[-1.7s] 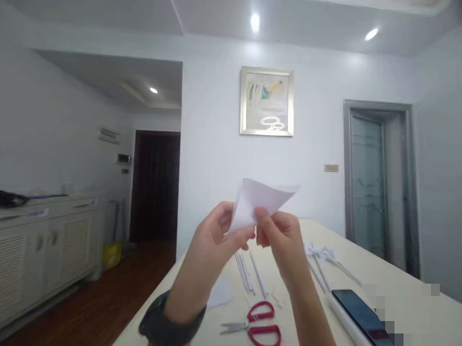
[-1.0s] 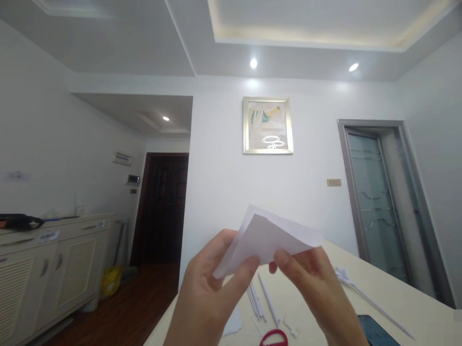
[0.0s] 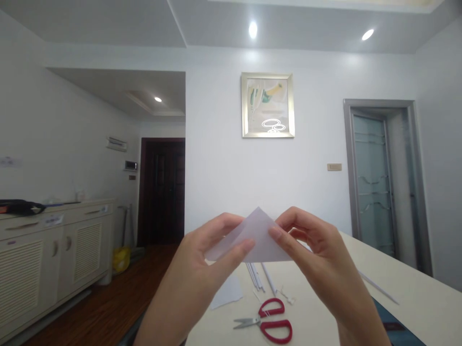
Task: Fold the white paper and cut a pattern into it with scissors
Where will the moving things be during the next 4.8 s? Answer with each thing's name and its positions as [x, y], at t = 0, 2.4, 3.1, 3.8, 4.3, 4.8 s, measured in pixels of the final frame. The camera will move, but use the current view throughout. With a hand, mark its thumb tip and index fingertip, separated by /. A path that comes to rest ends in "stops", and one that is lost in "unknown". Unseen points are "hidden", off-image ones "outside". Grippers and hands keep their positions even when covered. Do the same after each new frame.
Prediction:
folded white paper sheet: [258, 239] [267, 244] [267, 249] [272, 250] [274, 252] [276, 252]
left hand: [250, 236]/[256, 231] [256, 238]/[258, 242] [259, 238]/[263, 245] [263, 239]/[264, 250] stops
right hand: [273, 226]/[275, 243] [354, 343]/[322, 323] [269, 230]/[271, 247] [274, 226]/[278, 238] [276, 224]/[281, 240] [277, 224]/[283, 239]

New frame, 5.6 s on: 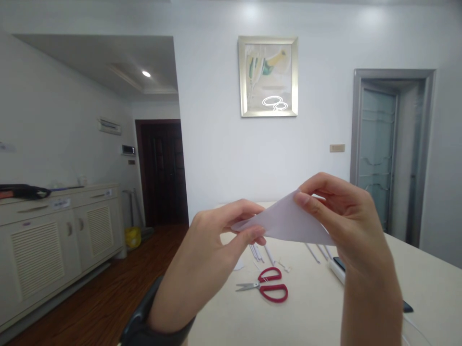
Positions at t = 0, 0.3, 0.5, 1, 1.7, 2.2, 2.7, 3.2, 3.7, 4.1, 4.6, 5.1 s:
folded white paper sheet: [288, 222] [292, 215] [280, 222] [259, 228] [262, 240] [250, 235] [252, 232] [249, 246] [249, 259] [250, 262] [268, 204] [263, 207]
left hand: [265, 227]/[276, 220] [260, 212]/[259, 217] [248, 204]/[249, 208] [243, 200]/[243, 199] [230, 195]/[242, 200] [275, 220]/[274, 210] [271, 218]/[268, 220] [254, 204]/[265, 217] [249, 204]/[268, 216] [244, 205]/[263, 210] [263, 211]/[265, 215] [256, 210]/[257, 221]
right hand: [295, 194]/[301, 206] [308, 187]/[312, 200] [296, 199]/[300, 210] [283, 221]/[292, 235] [285, 234]/[299, 243] [279, 226]/[291, 241] [274, 230]/[283, 246] [272, 251]/[301, 265] [271, 258]/[290, 280] [273, 258]/[292, 281] [283, 221]/[298, 243] [284, 225]/[296, 251]

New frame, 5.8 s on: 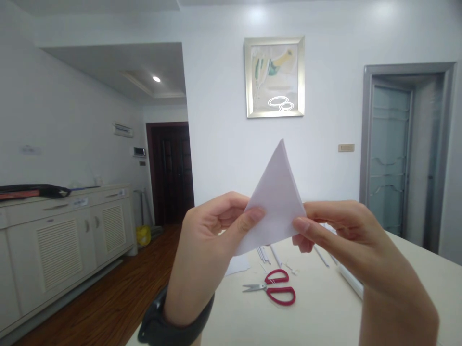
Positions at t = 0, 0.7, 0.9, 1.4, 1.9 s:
folded white paper sheet: [275, 204] [285, 194] [286, 194] [292, 189] [261, 215]
left hand: [260, 211]/[265, 216] [262, 217]/[264, 220] [261, 217]/[261, 224] [262, 215]/[259, 228] [276, 224]/[280, 233]
right hand: [291, 222]/[302, 252] [302, 213]/[312, 245] [305, 212]/[315, 244] [307, 203]/[320, 238] [285, 232]/[302, 257]

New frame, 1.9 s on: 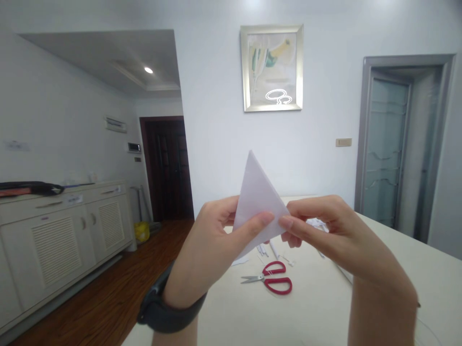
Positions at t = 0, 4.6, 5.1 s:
folded white paper sheet: [256, 207] [257, 218] [243, 220]
left hand: [270, 216]/[274, 225] [250, 195]/[251, 196] [247, 194]/[248, 208]

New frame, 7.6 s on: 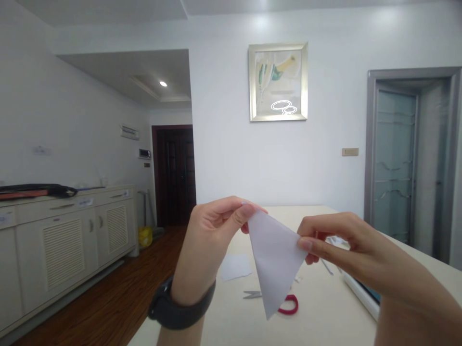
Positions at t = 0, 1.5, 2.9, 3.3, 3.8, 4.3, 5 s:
folded white paper sheet: [274, 256] [289, 196] [262, 246] [272, 251] [271, 232] [275, 229] [274, 227]
left hand: [256, 207]/[262, 220] [272, 220]/[272, 234] [274, 220]/[277, 221] [252, 202]/[268, 206] [269, 214]/[275, 202] [273, 222]/[270, 211] [267, 214]/[255, 217]
right hand: [297, 242]/[310, 268] [314, 202]/[318, 225] [287, 243]/[300, 267] [298, 242]/[314, 268] [297, 237]/[310, 258] [299, 232]/[310, 256] [302, 229]/[313, 254]

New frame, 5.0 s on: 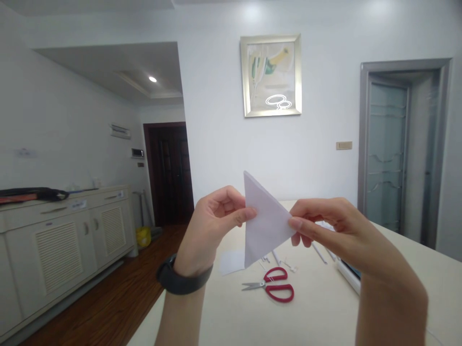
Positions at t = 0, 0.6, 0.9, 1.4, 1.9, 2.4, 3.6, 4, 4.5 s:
folded white paper sheet: [263, 221] [257, 227] [265, 238] [276, 235] [278, 228] [275, 238] [284, 229] [283, 232] [306, 220]
left hand: [257, 208]/[245, 212] [254, 200]/[255, 201] [267, 213]/[270, 207] [273, 220]/[273, 219] [270, 216]/[275, 222] [269, 227]/[270, 236] [278, 215]/[280, 218] [271, 215]/[272, 222] [272, 211]/[274, 211]
right hand: [289, 221]/[299, 244] [283, 228]/[292, 249] [275, 220]/[276, 219] [281, 202]/[283, 211] [272, 210]/[274, 215] [281, 219]/[286, 223] [283, 205]/[286, 213] [280, 205]/[284, 212] [315, 188]/[319, 196]

